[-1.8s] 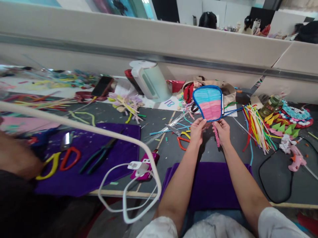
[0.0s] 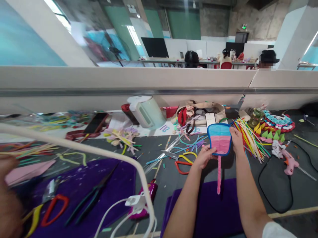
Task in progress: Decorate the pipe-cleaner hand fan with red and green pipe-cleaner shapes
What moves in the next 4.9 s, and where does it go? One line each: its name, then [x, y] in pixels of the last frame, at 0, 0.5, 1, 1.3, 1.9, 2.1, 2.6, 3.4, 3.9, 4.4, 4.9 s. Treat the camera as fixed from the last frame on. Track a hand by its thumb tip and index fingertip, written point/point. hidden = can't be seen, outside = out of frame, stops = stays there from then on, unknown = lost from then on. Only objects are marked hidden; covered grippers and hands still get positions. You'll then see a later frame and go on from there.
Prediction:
blue and pink pipe-cleaner hand fan: [220, 141] [212, 156] [211, 158] [211, 160] [211, 161] [211, 161] [211, 161] [211, 162] [215, 151] [216, 153] [217, 153]
right hand: [230, 128]/[228, 130] [217, 137]/[218, 142] [215, 137]/[215, 142] [213, 138]/[214, 144] [213, 139]/[214, 145] [213, 139]/[215, 145] [213, 139]/[217, 146] [212, 139]/[215, 146] [224, 133]/[223, 140] stops

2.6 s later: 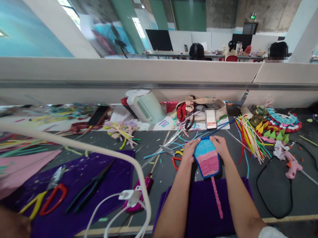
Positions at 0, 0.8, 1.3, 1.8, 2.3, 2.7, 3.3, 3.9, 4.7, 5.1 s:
blue and pink pipe-cleaner hand fan: [208, 160] [207, 161] [212, 150] [213, 152] [214, 152] [216, 150] [216, 148] [214, 145] stops
left hand: [202, 139]/[201, 142] [201, 139]/[199, 142] [207, 144]/[207, 143] [209, 147]/[210, 145] [210, 149]/[211, 145] [212, 152]/[214, 144] [211, 150]/[212, 143] [208, 147]/[208, 141] stops
right hand: [210, 137]/[214, 144] [209, 137]/[213, 144] [222, 132]/[221, 139] [223, 132]/[223, 139] [222, 132]/[223, 139] [226, 130]/[224, 136] [229, 130]/[226, 136] [229, 132]/[227, 128] stops

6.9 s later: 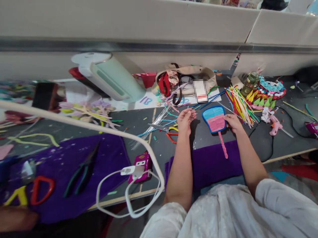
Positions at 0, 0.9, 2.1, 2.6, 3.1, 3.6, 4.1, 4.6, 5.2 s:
red pipe cleaner: hidden hidden hidden hidden hidden [219, 103] [220, 105] [188, 106] [220, 98]
left hand: [191, 111]/[191, 110] [208, 122]/[209, 120] [199, 112]/[193, 124] [200, 113]/[195, 124] [202, 113]/[196, 123] [207, 117]/[209, 119] [214, 124]/[213, 125] [197, 114]/[196, 115] [218, 121]/[218, 123]
right hand: [222, 116]/[223, 120] [220, 127]/[216, 126] [242, 101]/[240, 101] [234, 102]/[234, 101] unknown

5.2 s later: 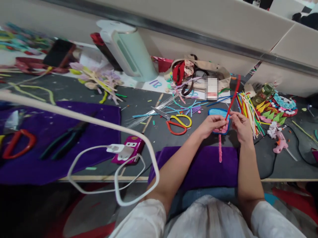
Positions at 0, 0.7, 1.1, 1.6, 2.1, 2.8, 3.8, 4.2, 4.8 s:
red pipe cleaner: [233, 99] [231, 110] [231, 111] [237, 120] [247, 133] [233, 134] [220, 147] [217, 146] [230, 144]
left hand: [226, 122]/[224, 124] [222, 127]/[220, 130] [222, 128]/[220, 129] [218, 122]/[216, 124] [217, 121]/[216, 123] [214, 115]/[210, 120] [214, 115]/[214, 116] [215, 116]/[214, 118] [217, 120]/[214, 121]
right hand: [232, 116]/[230, 115] [226, 116]/[228, 122] [225, 117]/[227, 122] [225, 119]/[226, 121] [225, 120]/[224, 122] [220, 122]/[219, 124] [214, 127]/[212, 126] [219, 119]/[218, 120] [218, 121]/[219, 124]

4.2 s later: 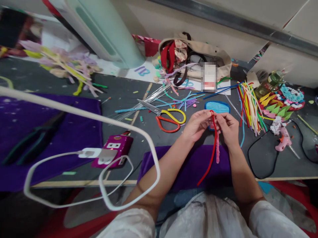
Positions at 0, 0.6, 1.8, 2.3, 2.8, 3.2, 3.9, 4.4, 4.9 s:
red pipe cleaner: [214, 148] [229, 146] [229, 149] [228, 152] [230, 153] [228, 153] [226, 151] stops
left hand: [213, 113]/[212, 115] [214, 118]/[212, 118] [213, 119]/[210, 123] [213, 120]/[209, 125] [210, 125]/[207, 129] [211, 125]/[208, 128] [212, 117]/[210, 123] [211, 121]/[209, 126] [213, 119]/[211, 124]
right hand: [218, 116]/[216, 117] [216, 119]/[217, 122] [215, 120]/[216, 122] [213, 124]/[212, 123] [211, 128]/[210, 128] [213, 125]/[211, 127] [214, 122]/[213, 122] stops

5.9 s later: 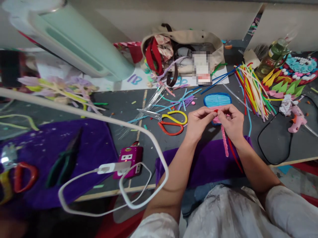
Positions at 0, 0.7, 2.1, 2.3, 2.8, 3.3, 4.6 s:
red pipe cleaner: [230, 143] [226, 137] [213, 139] [212, 140] [197, 107] [180, 90] [208, 79]
left hand: [218, 114]/[216, 114] [215, 110]/[216, 113] [215, 109]/[215, 110] [216, 109]/[215, 114] [217, 110]/[215, 106] [211, 107]/[211, 105] [215, 113]/[214, 107]
right hand: [219, 111]/[219, 114] [217, 110]/[218, 112] [215, 110]/[216, 106] [215, 110]/[216, 109] [221, 105]/[223, 107] [212, 113]/[214, 112] [214, 111]/[216, 112]

